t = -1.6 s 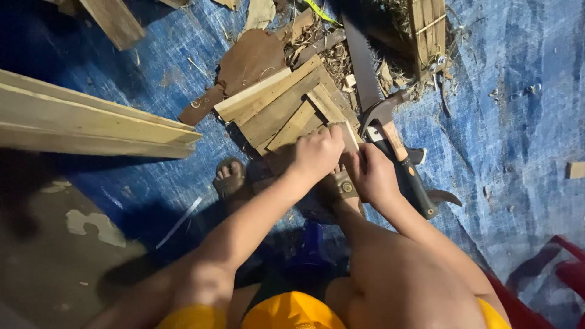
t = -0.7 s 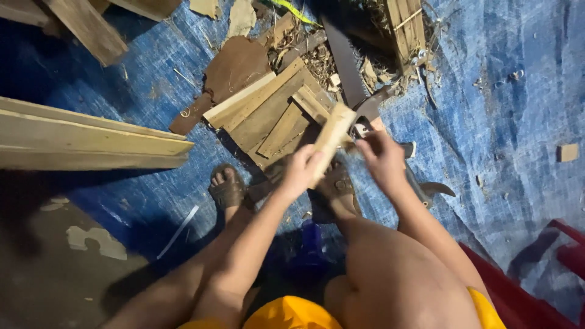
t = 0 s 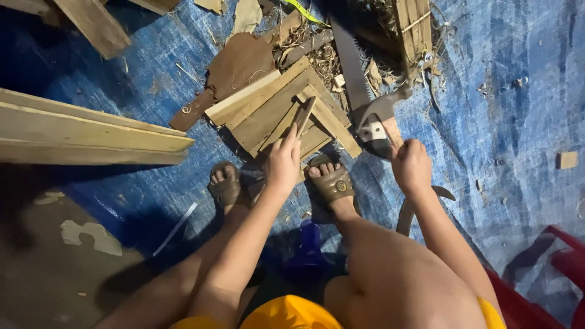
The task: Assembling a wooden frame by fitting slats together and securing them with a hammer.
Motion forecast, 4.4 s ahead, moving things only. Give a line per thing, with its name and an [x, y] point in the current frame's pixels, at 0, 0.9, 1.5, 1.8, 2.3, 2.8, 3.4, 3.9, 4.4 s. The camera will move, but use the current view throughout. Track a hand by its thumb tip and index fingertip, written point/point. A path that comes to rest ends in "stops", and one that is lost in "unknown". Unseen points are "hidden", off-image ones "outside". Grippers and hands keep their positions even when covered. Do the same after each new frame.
claw hammer: [395, 137] [351, 118] [356, 121] [356, 123] [388, 128] [395, 127] stops
short pale wooden slat: [303, 122] [303, 118] [306, 124] [306, 122] [318, 121] [322, 120] [321, 126] [320, 122] [317, 121]
left hand: [300, 144]/[295, 124] [303, 143]/[297, 130] [301, 143]/[294, 130] [303, 140]/[295, 134] [302, 140]/[297, 128] [308, 140]/[302, 130] [313, 146]/[307, 141] [308, 142]/[298, 130] [303, 144]/[295, 130]
right hand: [390, 151]/[407, 146] [347, 129]/[365, 123] [361, 140]/[370, 133] [359, 143]/[367, 139] [377, 152]/[392, 133] [385, 144]/[399, 131] [379, 147]/[394, 131] [375, 149]/[393, 135] [380, 148]/[393, 134]

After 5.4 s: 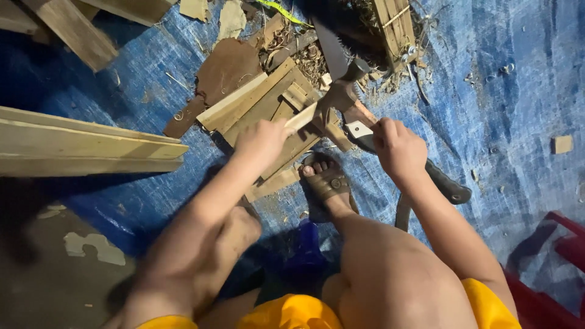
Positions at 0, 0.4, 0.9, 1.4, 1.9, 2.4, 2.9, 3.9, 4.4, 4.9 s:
claw hammer: [372, 123] [373, 118] [382, 130] [379, 133] [361, 137] [356, 138] [391, 111] [372, 108] [382, 118] [382, 118]
short pale wooden slat: [297, 122] [297, 114] [238, 116] [243, 132] [242, 130] [242, 130] [242, 130] [242, 130] [242, 130] [253, 133]
left hand: [287, 130]/[278, 137] [275, 120]/[269, 123] [224, 131]/[210, 133] [239, 138]/[232, 144] [286, 139]/[290, 118] [305, 153]/[305, 152] [257, 155]/[257, 152] [272, 153]/[273, 149] [297, 174]/[301, 171] [247, 162]/[238, 165]
right hand: [377, 130]/[385, 127] [380, 126]/[383, 123] [387, 143]/[395, 133] [384, 151]/[391, 134] [367, 153]/[372, 137] [365, 156]/[369, 140] [398, 127]/[406, 120] [352, 132]/[352, 120] [296, 172]/[294, 170] [340, 144]/[339, 146]

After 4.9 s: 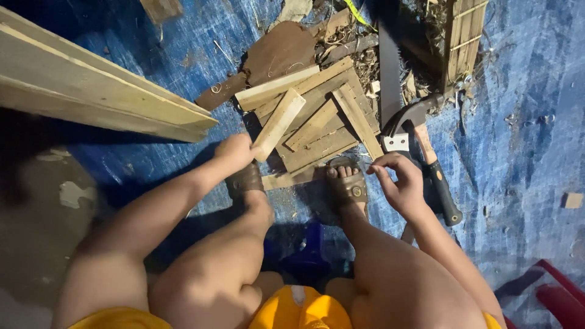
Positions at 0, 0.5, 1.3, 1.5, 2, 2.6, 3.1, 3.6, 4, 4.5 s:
short pale wooden slat: [278, 124] [292, 138] [332, 160] [340, 167] [377, 166] [378, 152] [349, 140] [376, 135] stops
two wooden slats joined in a V: [335, 115] [335, 115] [335, 115] [335, 115] [336, 119] [321, 114] [285, 122] [302, 106] [314, 115] [311, 119]
left hand: [261, 151]/[249, 151] [284, 175]/[278, 174] [311, 208]/[305, 199] [326, 215]/[320, 204] [301, 157]/[288, 156] [300, 164]/[291, 168] [281, 159]/[264, 174] [327, 138]/[309, 142] [298, 112]/[291, 98] [304, 116]/[280, 85]
right hand: [374, 164]/[373, 166] [369, 168]/[370, 168] [332, 169]/[334, 166] [332, 168]/[336, 168] [376, 154]/[378, 154] [374, 148]/[377, 148] [333, 123]/[337, 123] [385, 127]/[387, 128] [388, 129]/[390, 130] [351, 141]/[354, 143]

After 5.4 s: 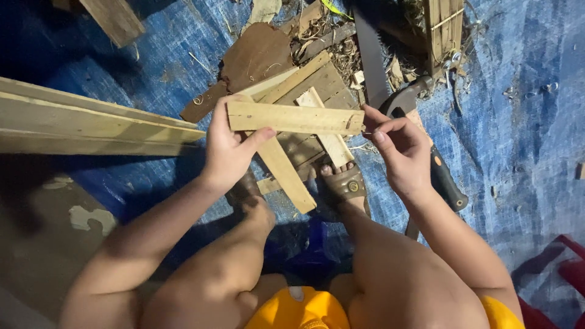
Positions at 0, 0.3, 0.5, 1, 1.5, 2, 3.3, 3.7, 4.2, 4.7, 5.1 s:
short pale wooden slat: [329, 135] [329, 135] [329, 135] [329, 135] [329, 135] [329, 135] [329, 135] [329, 135] [329, 135] [313, 122] [313, 123]
two wooden slats joined in a V: [284, 133] [287, 147] [287, 149] [289, 152] [289, 156] [292, 156] [282, 133] [256, 123] [274, 131] [277, 130] [273, 124]
left hand: [274, 131]/[248, 100] [277, 155]/[244, 114] [280, 159]/[245, 118] [283, 164]/[247, 122] [288, 169]/[249, 130] [282, 167]/[253, 131] [265, 138]/[251, 115] [240, 124]/[232, 121] [259, 133]/[246, 127] [267, 136]/[243, 114] [266, 131]/[233, 100]
right hand: [373, 133]/[376, 133] [373, 135]/[376, 138] [370, 142]/[374, 146] [366, 143]/[372, 148] [362, 140]/[369, 147] [363, 136]/[372, 142] [344, 133]/[354, 92] [347, 131]/[356, 128] [347, 131]/[354, 132] [324, 116]/[322, 92] [321, 106]/[315, 89]

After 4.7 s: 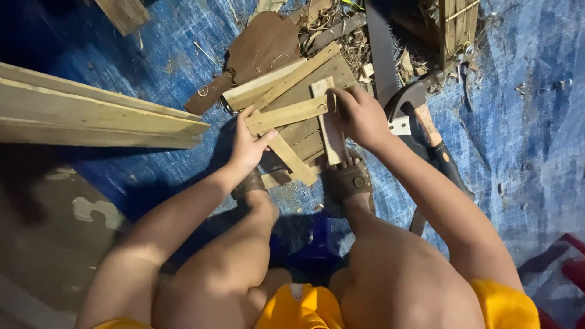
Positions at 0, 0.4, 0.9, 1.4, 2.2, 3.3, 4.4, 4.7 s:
claw hammer: [431, 133] [431, 133] [431, 133] [431, 133] [431, 133] [368, 133] [347, 129] [369, 133]
two wooden slats joined in a V: [285, 125] [282, 119] [283, 114] [284, 114] [296, 107] stops
left hand: [275, 131]/[251, 108] [274, 127]/[242, 93] [268, 130]/[239, 96] [268, 125]/[241, 88] [286, 123]/[292, 105] [286, 126]/[291, 104] [285, 131]/[292, 103] [287, 133]/[293, 105]
right hand: [335, 114]/[334, 88] [332, 103]/[327, 84] [333, 104]/[333, 83] [336, 104]/[334, 81] [425, 116]/[443, 110] [381, 148]/[383, 137] [363, 139]/[370, 134] [379, 141]/[384, 131]

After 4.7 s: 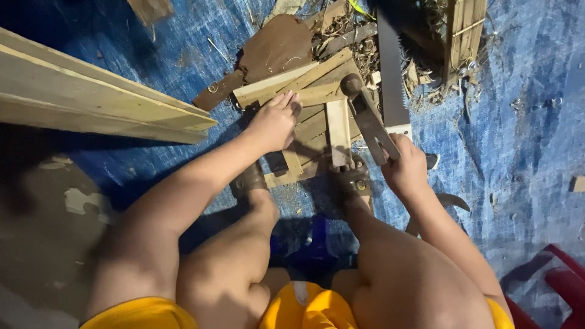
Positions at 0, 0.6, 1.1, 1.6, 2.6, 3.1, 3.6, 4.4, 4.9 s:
claw hammer: [382, 137] [378, 137] [377, 138] [372, 139] [379, 148] [382, 139] [391, 146] [367, 136] [409, 147]
two wooden slats joined in a V: [303, 108] [296, 117] [296, 118] [296, 119] [300, 110] stops
left hand: [291, 133]/[298, 106] [324, 106]/[326, 98] [334, 99]/[330, 93] [335, 96]/[329, 92] [292, 124]/[297, 109] [290, 126]/[292, 113] [291, 126]/[297, 110] [287, 127]/[293, 113] [296, 124]/[299, 86]
right hand: [381, 147]/[387, 137] [372, 147]/[377, 156] [370, 150]/[376, 152] [368, 151]/[372, 150] [378, 154]/[384, 156] [380, 149]/[388, 145] [381, 149]/[384, 150] [367, 149]/[376, 146] [402, 160]/[402, 167]

